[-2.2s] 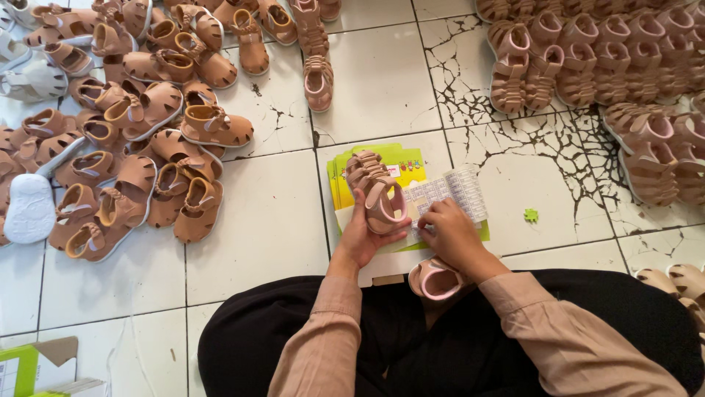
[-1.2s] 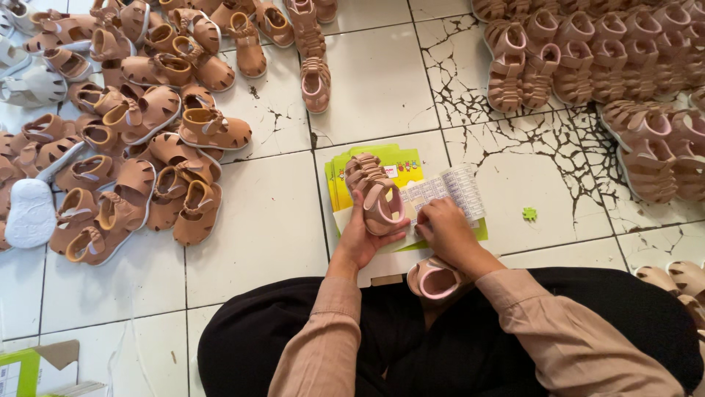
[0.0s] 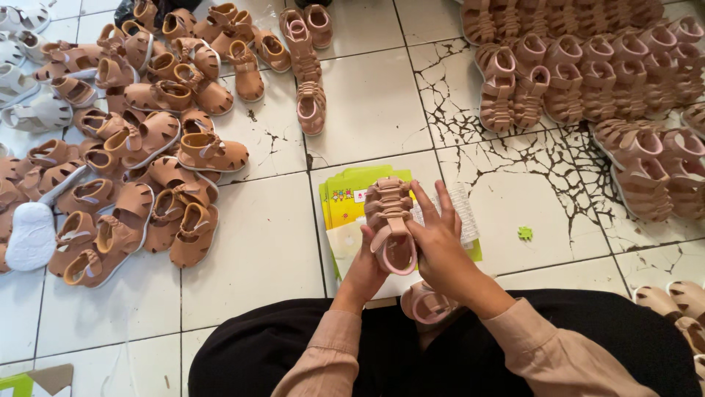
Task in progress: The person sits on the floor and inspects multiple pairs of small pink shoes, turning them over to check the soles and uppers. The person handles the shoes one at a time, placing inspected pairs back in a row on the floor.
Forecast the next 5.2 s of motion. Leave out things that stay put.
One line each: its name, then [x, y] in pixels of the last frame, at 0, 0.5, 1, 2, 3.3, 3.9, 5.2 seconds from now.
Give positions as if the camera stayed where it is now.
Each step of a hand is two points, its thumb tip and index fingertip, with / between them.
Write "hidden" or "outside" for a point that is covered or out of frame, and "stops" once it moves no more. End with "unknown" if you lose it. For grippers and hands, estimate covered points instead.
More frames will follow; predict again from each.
pink strappy sandal: [391, 224] [390, 224] [387, 225] [494, 192] [520, 166] stops
pink strappy sandal: [430, 303] [430, 303] [430, 303] [447, 300] [370, 225] [371, 219] [399, 226]
left hand: [360, 226]/[396, 213] [358, 226]/[397, 215] [353, 224]/[392, 214] [416, 277]/[413, 255] [356, 233]/[373, 204] [374, 232]/[353, 211] [406, 264]/[378, 216]
right hand: [419, 242]/[400, 226] [424, 244]/[402, 224] [423, 244]/[393, 228] [505, 189]/[502, 188] [443, 227]/[445, 222] [428, 254]/[424, 246] [415, 245]/[404, 226]

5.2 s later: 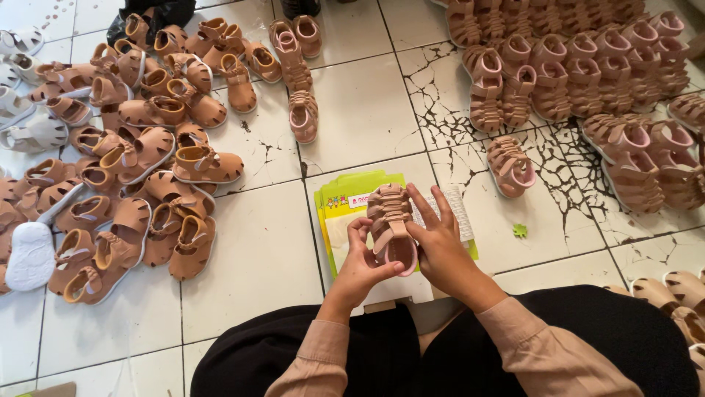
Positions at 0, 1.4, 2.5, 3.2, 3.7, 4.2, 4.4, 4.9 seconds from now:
pink strappy sandal: [392, 228] [519, 218] [536, 211] stops
pink strappy sandal: [615, 133] [615, 133] [596, 150] [349, 217] [335, 206] [358, 208] [371, 212] [372, 214]
pink strappy sandal: [634, 181] [634, 181] hidden [415, 271] [417, 282] [416, 289] stops
white sticker sheet: [421, 224] [421, 224] [396, 241] [412, 223] stops
left hand: [401, 266]/[373, 219] [379, 243]/[389, 226] [374, 255]/[380, 243] [379, 238]/[336, 209] [356, 229]/[311, 197] [358, 224]/[357, 206] [367, 225]/[370, 211] [368, 226]/[370, 214]
right hand: [410, 247]/[399, 228] [504, 214]/[497, 198] [585, 175]/[605, 158] [428, 285]/[419, 250] [426, 297]/[422, 280] [431, 244]/[426, 236] [426, 248]/[430, 229] [422, 250]/[428, 241]

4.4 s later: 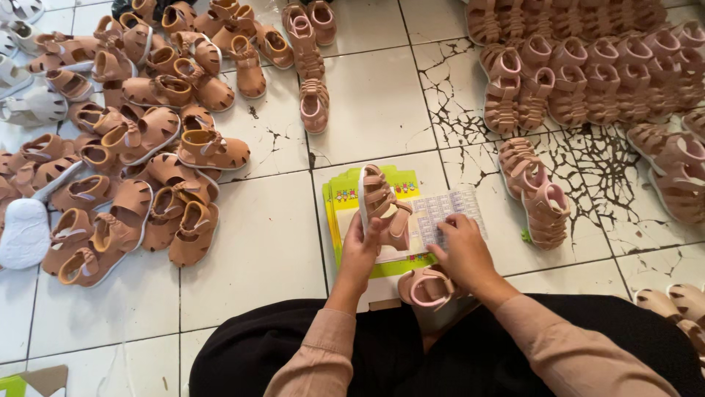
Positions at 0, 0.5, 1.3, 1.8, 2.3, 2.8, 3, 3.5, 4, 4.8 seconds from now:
pink strappy sandal: [382, 207] [384, 210] [384, 210] [383, 210] [400, 223] [402, 227] [403, 227] [403, 226] [396, 225] [488, 184]
pink strappy sandal: [430, 288] [430, 288] [430, 288] [430, 288] [430, 288] [430, 288] [430, 288] [430, 288] [430, 288] [455, 282]
left hand: [376, 221]/[378, 206] [376, 221]/[378, 209] [377, 220]/[379, 211] [368, 218]/[381, 211] [363, 224]/[402, 217] [367, 227]/[404, 220] [368, 227]/[404, 219] [366, 227]/[405, 221] [361, 225]/[401, 224] [427, 291]/[431, 266]
right hand: [432, 246]/[437, 228] [428, 249]/[435, 240] [430, 246]/[434, 240] [426, 245]/[428, 233] [431, 245]/[417, 230] [427, 244]/[415, 230] [426, 244]/[414, 228] [424, 245]/[412, 228] [435, 244]/[406, 235] [503, 178]/[497, 177]

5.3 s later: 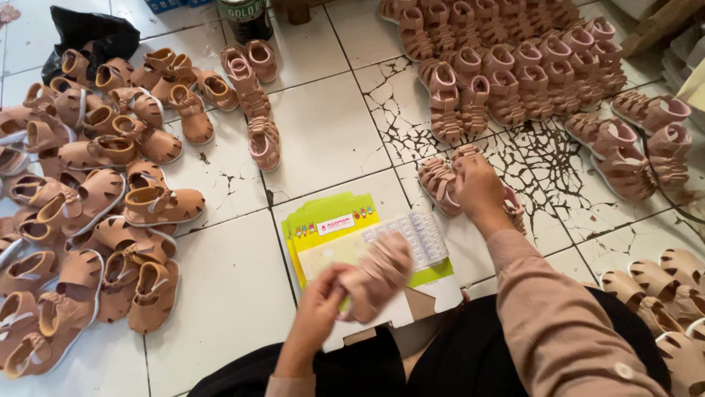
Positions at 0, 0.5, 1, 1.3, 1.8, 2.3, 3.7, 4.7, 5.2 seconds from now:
pink strappy sandal: [376, 276] [324, 253] [302, 240] [316, 236] [344, 239] [361, 246] [386, 260] [472, 227] [472, 227]
pink strappy sandal: [599, 131] [599, 131] [599, 131] [599, 131] [599, 131] [599, 131] [599, 131] [599, 131] [589, 145]
pink strappy sandal: [626, 172] [626, 172] [626, 172] [626, 172] [626, 172] [626, 172] [626, 172] [626, 172] [625, 190]
white sticker sheet: [372, 255] [375, 258] [367, 261] [367, 261] [368, 263] [368, 263] [368, 263] [387, 253] [382, 254]
left hand: [346, 284]/[356, 268] [313, 254]/[335, 237] [292, 249]/[300, 228] [309, 255]/[297, 230] [367, 273]/[326, 229] [383, 288]/[343, 235] [338, 261]/[364, 239] [356, 273]/[357, 260] [343, 258]/[351, 246]
right hand: [454, 177]/[452, 169] [403, 265]/[401, 257] [404, 266]/[403, 261] [405, 266]/[405, 262] [411, 255]/[410, 236] [394, 260]/[377, 242] [409, 268]/[396, 244] [540, 158]/[544, 153] [600, 159]/[603, 146]

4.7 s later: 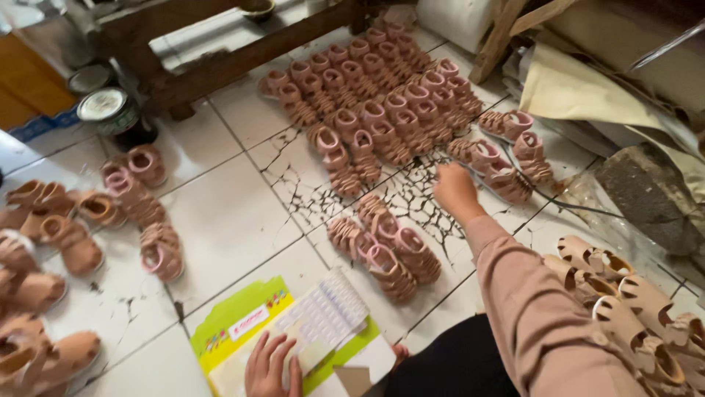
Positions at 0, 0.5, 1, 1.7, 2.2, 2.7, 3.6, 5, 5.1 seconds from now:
pink strappy sandal: [474, 153] [470, 162] [343, 200] [197, 336] [208, 334] [227, 331] [236, 329] stops
pink strappy sandal: [508, 181] [512, 191] [383, 244] [300, 396] outside outside stops
white sticker sheet: [300, 334] [308, 328] [290, 343] [298, 324] [298, 324] [315, 310] [314, 306] [308, 305] [307, 306]
left hand: [293, 353]/[291, 338] [280, 338]/[285, 324] [288, 339]/[287, 323] [250, 330]/[178, 332] [256, 333]/[192, 332] [268, 336]/[210, 329] [274, 336]/[220, 326] stops
right hand: [434, 184]/[436, 179] [483, 171]/[482, 159] [385, 216]/[377, 198] [315, 394]/[292, 380] [324, 375]/[320, 359] [345, 316]/[346, 294] [345, 309]/[347, 298] stops

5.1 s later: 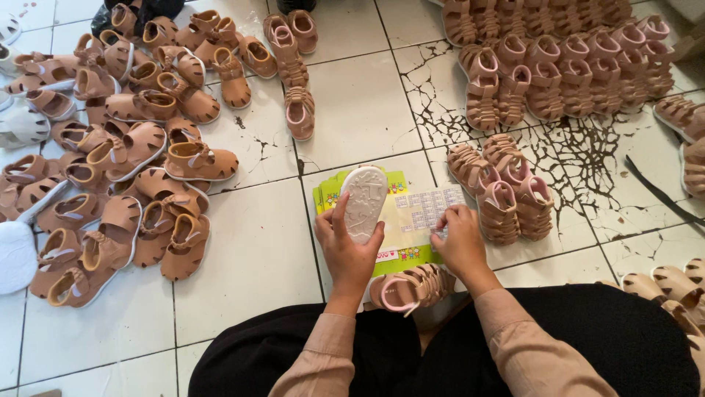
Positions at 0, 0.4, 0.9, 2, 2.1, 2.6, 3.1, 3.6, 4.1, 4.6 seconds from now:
pink strappy sandal: [362, 203] [372, 210] [382, 217] [373, 220] [376, 219] [533, 129] [525, 161] [534, 154] stops
pink strappy sandal: [411, 288] [411, 288] [411, 288] [411, 288] [411, 288] [411, 288] [427, 290] [412, 254] [357, 218] [364, 211]
left hand: [381, 227]/[344, 195] [354, 217]/[384, 207] [363, 224]/[388, 213] [354, 225]/[382, 220] [357, 222]/[382, 215] [357, 217]/[367, 205] [382, 276]/[388, 259] [379, 249]/[395, 233] [334, 214]/[371, 194] [341, 209]/[353, 192]
right hand: [434, 237]/[441, 228] [422, 230]/[416, 215] [408, 240]/[391, 213] [393, 247]/[375, 225] [394, 247]/[378, 224] [522, 161]/[548, 138] [517, 174]/[535, 159] [491, 172]/[502, 144] [444, 230]/[440, 213] [446, 236]/[438, 230]

